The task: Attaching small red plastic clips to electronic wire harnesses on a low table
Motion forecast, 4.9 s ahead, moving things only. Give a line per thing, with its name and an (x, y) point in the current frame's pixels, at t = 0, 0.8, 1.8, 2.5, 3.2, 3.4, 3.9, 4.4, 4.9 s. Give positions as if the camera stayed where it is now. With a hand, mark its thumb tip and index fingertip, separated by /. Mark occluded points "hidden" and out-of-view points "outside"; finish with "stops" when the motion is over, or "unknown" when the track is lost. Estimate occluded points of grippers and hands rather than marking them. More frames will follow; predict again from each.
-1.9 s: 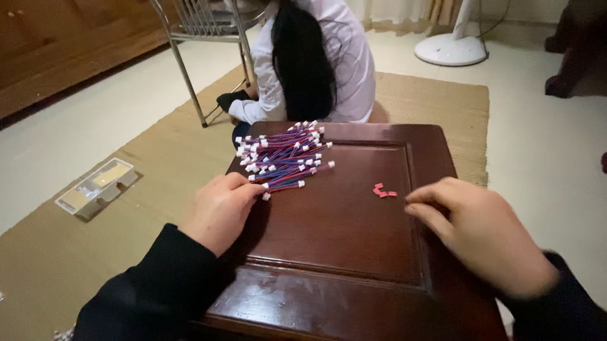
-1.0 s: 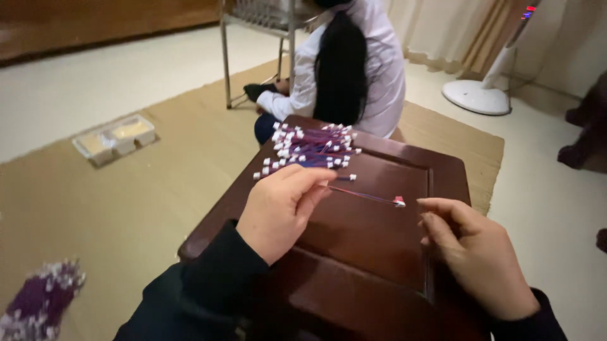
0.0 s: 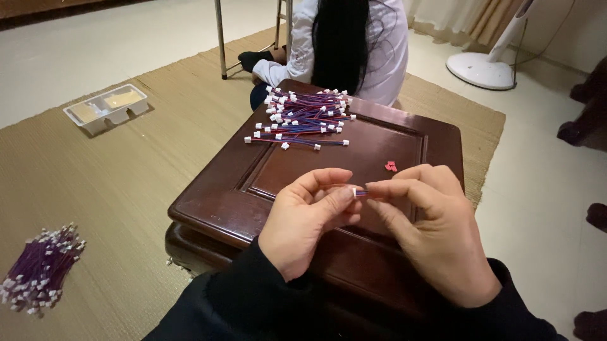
bunch of red and blue wire harnesses: (303, 116) (303, 116) (303, 116) (303, 116) (303, 116) (303, 116) (321, 117) (328, 121) (342, 152)
red and blue wire harness with white plugs: (363, 192) (362, 204) (361, 209) (367, 227) (180, 194) hidden hidden hidden hidden
small red plastic clip: (366, 194) (363, 208) (361, 212) (369, 228) hidden hidden hidden hidden hidden
left hand: (345, 194)/(349, 178) (353, 204)/(356, 187) (352, 210)/(356, 191) (361, 230)/(372, 210) (161, 203)/(160, 203) (180, 232)/(178, 228) (316, 142)/(316, 85) (337, 139)/(314, 109) (332, 168)/(345, 134)
right hand: (373, 208)/(370, 193) (364, 219)/(364, 208) (362, 223)/(362, 213) (375, 238)/(368, 231) (422, 232)/(417, 220) (452, 250)/(438, 234) (403, 178)/(409, 155) (408, 183)/(388, 163) (389, 183)/(388, 178)

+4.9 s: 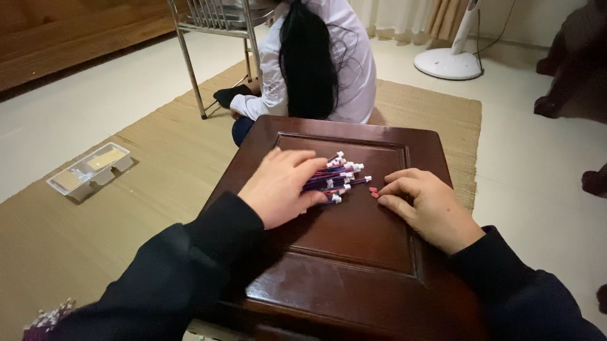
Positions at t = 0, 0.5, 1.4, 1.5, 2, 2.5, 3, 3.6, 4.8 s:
bunch of red and blue wire harnesses: (330, 178) (306, 184) stops
red and blue wire harness with white plugs: hidden hidden hidden hidden hidden (311, 195) (344, 229) (341, 241) (348, 268)
small red plastic clip: (377, 195) (379, 196) (371, 220) (374, 220) (375, 222) (372, 227) (341, 240) (340, 251) (347, 275)
left hand: (323, 198)/(329, 160) (273, 222)/(271, 207) (250, 223)/(245, 221) (256, 214)/(251, 204) (274, 192)/(265, 195) (272, 219)/(266, 209) (328, 239)/(329, 222) (328, 249)/(329, 225) (338, 280)/(346, 249)
right hand: (384, 201)/(382, 196) (385, 201)/(389, 200) (380, 232)/(378, 217) (381, 234)/(378, 220) (383, 238)/(377, 216) (383, 243)/(381, 228) (348, 254)/(345, 239) (339, 266)/(334, 252) (356, 280)/(349, 274)

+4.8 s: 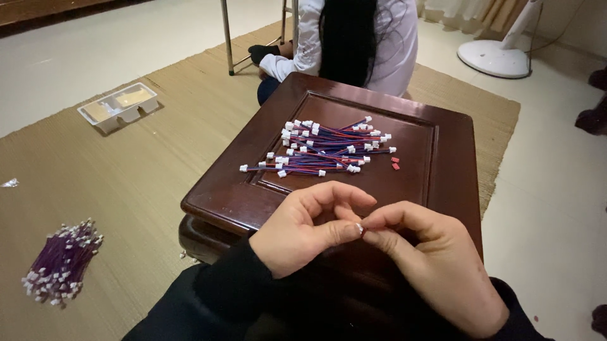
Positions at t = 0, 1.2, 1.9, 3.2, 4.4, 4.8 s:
red and blue wire harness with white plugs: (362, 230) (348, 232) stops
red and blue wire harness with white plugs: (283, 169) (281, 166) (304, 142) (359, 202) (358, 230) (358, 217)
small red plastic clip: (396, 167) (399, 158) (410, 162) (361, 205) (361, 231) (361, 218)
left hand: (357, 232)/(368, 205) (257, 168)/(250, 152) (264, 165)/(263, 160) (347, 203)/(347, 191) (350, 231)/(353, 216) (351, 222)/(356, 197)
right hand: (371, 239)/(365, 232) (401, 169)/(411, 170) (418, 174)/(424, 173) (363, 220)/(357, 207) (370, 236)/(364, 235) (369, 226)/(360, 221)

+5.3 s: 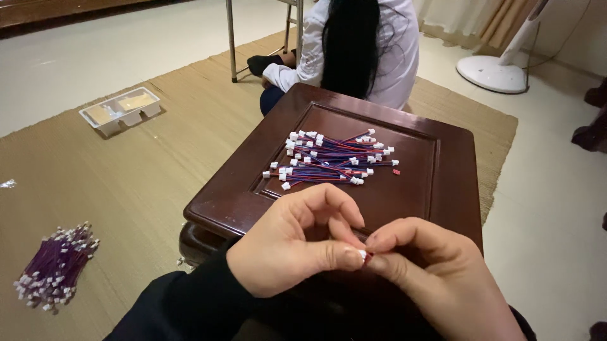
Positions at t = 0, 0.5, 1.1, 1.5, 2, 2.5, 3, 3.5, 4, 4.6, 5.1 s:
red and blue wire harness with white plugs: (365, 256) (364, 276) (372, 241) stops
red and blue wire harness with white plugs: hidden hidden hidden hidden hidden (305, 177) (305, 177) (301, 174) (300, 155) (355, 211) (352, 217)
small red plastic clip: (368, 257) (366, 278) hidden hidden hidden hidden hidden hidden hidden hidden hidden
small red plastic clip: (396, 172) (396, 172) (396, 172) (396, 172) (396, 172) (396, 172) (391, 173) (396, 172) (411, 173) (360, 214) (349, 222)
left hand: (354, 260)/(356, 227) (356, 284)/(367, 253) (272, 177)/(271, 163) (302, 187)/(299, 150) (325, 181)/(339, 159) (307, 176)/(311, 163) (262, 184)/(260, 162) (260, 171)/(260, 173) (258, 156)/(261, 149) (335, 223)/(338, 213) (338, 224)/(340, 213)
right hand: (375, 263)/(373, 259) (377, 287)/(375, 282) (384, 248)/(377, 236) (517, 235)/(519, 231) (473, 289)/(471, 286) (434, 193)/(429, 188) (397, 174)/(406, 183) (402, 176)/(409, 182) (419, 188)/(415, 172) (364, 226)/(371, 207) (354, 239)/(349, 221)

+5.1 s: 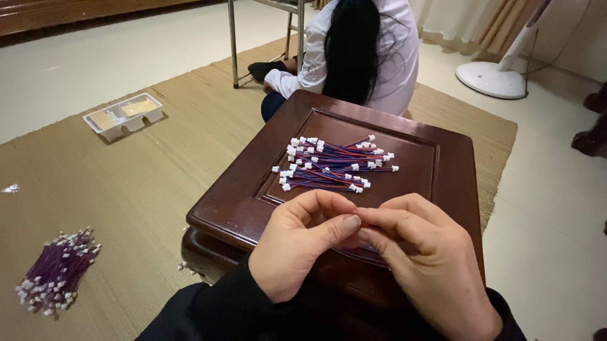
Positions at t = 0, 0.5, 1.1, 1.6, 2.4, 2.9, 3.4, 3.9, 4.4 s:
red and blue wire harness with white plugs: (360, 218) (360, 224) (354, 248) (340, 244) (376, 249) stops
small red plastic clip: (360, 222) (362, 226) (357, 248) (341, 244) hidden hidden hidden hidden hidden
clear plastic bag of red clips: (460, 309) (460, 309) (460, 309) (460, 309) (460, 309) (496, 340) outside outside outside
left hand: (349, 224)/(351, 213) (349, 224)/(348, 207) (347, 251)/(351, 231) (322, 240)/(332, 226) (308, 172)/(307, 166) unknown
right hand: (365, 238)/(360, 221) (362, 238)/(361, 228) (371, 261)/(364, 253) (351, 254)/(348, 244) (527, 274)/(528, 268) (511, 332)/(507, 327) outside outside (503, 324)/(504, 327)

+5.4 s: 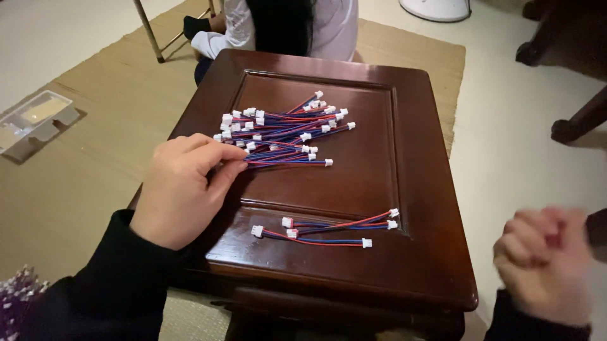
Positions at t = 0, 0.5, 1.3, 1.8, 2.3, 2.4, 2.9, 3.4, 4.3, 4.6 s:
red and blue wire harness with white plugs: (286, 163) (278, 157) (280, 144) (272, 135) (307, 145) (326, 146) (343, 160) (418, 278) (381, 275) (365, 279)
left hand: (239, 165)/(239, 159) (236, 163)/(234, 161) (226, 151)/(230, 151) (212, 157)/(213, 144) (247, 182)/(247, 156) (272, 179)/(270, 154) (290, 220)/(287, 197) (377, 319)/(381, 289) (328, 268)/(335, 259) (346, 283)/(350, 283)
right hand: (571, 203)/(557, 222) (334, 142)/(339, 147) (356, 121)/(339, 143) (410, 103)/(385, 107) (432, 137)/(409, 134) (423, 128)/(401, 144) (423, 223)/(394, 191) (404, 266)/(396, 221) (421, 298)/(407, 257) (378, 300)/(375, 277)

